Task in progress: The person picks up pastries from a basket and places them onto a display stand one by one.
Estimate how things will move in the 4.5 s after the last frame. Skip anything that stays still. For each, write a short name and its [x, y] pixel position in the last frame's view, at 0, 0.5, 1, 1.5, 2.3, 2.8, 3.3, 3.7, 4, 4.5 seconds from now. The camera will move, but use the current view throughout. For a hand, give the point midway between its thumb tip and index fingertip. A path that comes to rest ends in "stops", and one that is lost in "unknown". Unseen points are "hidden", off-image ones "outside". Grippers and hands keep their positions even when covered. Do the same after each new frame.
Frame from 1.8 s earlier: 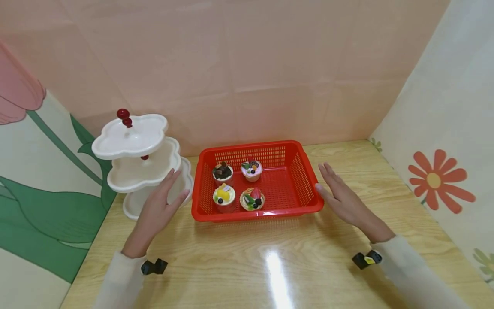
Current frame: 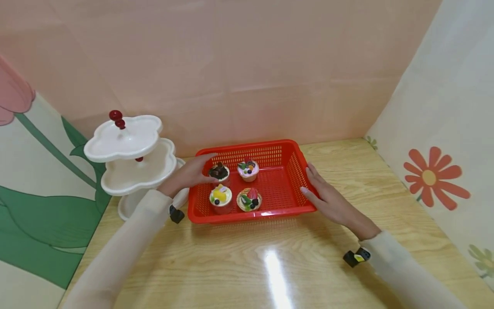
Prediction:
left hand: [227, 168] [228, 169] [228, 173] [228, 175] [228, 178] [231, 175] [232, 170] [231, 167] stops

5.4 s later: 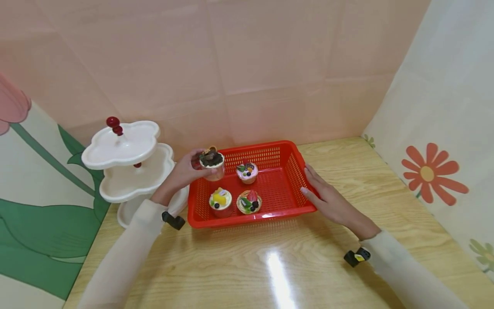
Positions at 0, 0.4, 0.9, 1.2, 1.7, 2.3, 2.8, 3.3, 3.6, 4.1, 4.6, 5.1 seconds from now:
chocolate-topped cup cake: [212, 164] [205, 161] [190, 160] [178, 158] [153, 153] [122, 147] [102, 143] [94, 141] [94, 140] [96, 141] stops
left hand: [220, 161] [211, 158] [197, 155] [185, 155] [160, 151] [131, 144] [107, 140] [100, 139] [101, 137] stops

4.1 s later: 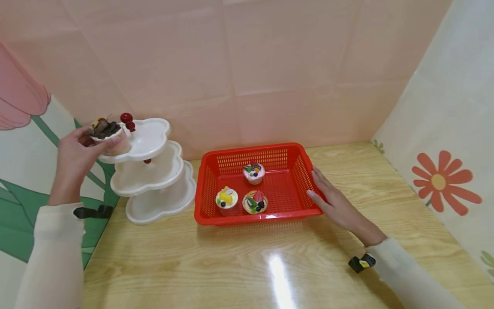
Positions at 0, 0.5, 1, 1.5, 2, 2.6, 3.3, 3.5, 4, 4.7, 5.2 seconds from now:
left hand: [117, 132] [118, 134] [117, 132] [108, 131] [100, 131] [112, 142] [170, 162] [187, 168] [208, 178] [226, 186] [231, 190]

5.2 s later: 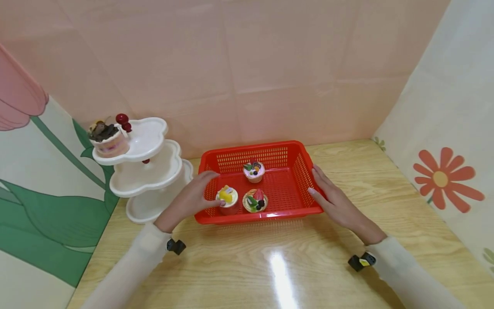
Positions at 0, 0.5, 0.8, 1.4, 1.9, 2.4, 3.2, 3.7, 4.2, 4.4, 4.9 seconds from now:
yellow fruit-topped cup cake: [227, 198] [227, 198] [227, 198] [227, 198] [227, 198] [230, 196] [227, 185] [223, 178] [212, 172] [205, 168] [185, 159]
left hand: [231, 189] [233, 194] [234, 195] [235, 200] [235, 199] [237, 195] [235, 185] [231, 179] [219, 170] [212, 167] [193, 156]

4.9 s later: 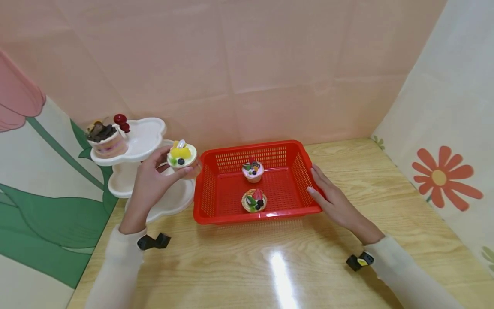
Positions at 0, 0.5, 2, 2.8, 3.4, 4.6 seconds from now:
yellow fruit-topped cup cake: [184, 159] [160, 145] [138, 130] [139, 129] [139, 131] [136, 135]
left hand: [192, 156] [167, 141] [145, 127] [147, 125] [143, 122] [133, 128]

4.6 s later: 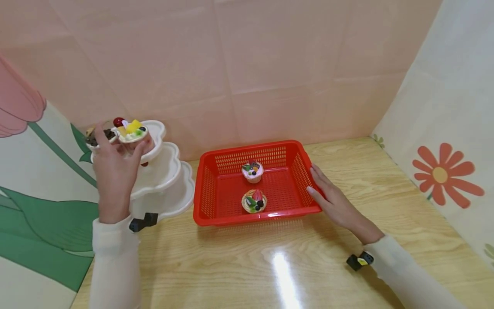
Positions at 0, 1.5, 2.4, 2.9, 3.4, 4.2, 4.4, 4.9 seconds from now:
left hand: [132, 130] [209, 167] [248, 191] [256, 194] [259, 200] stops

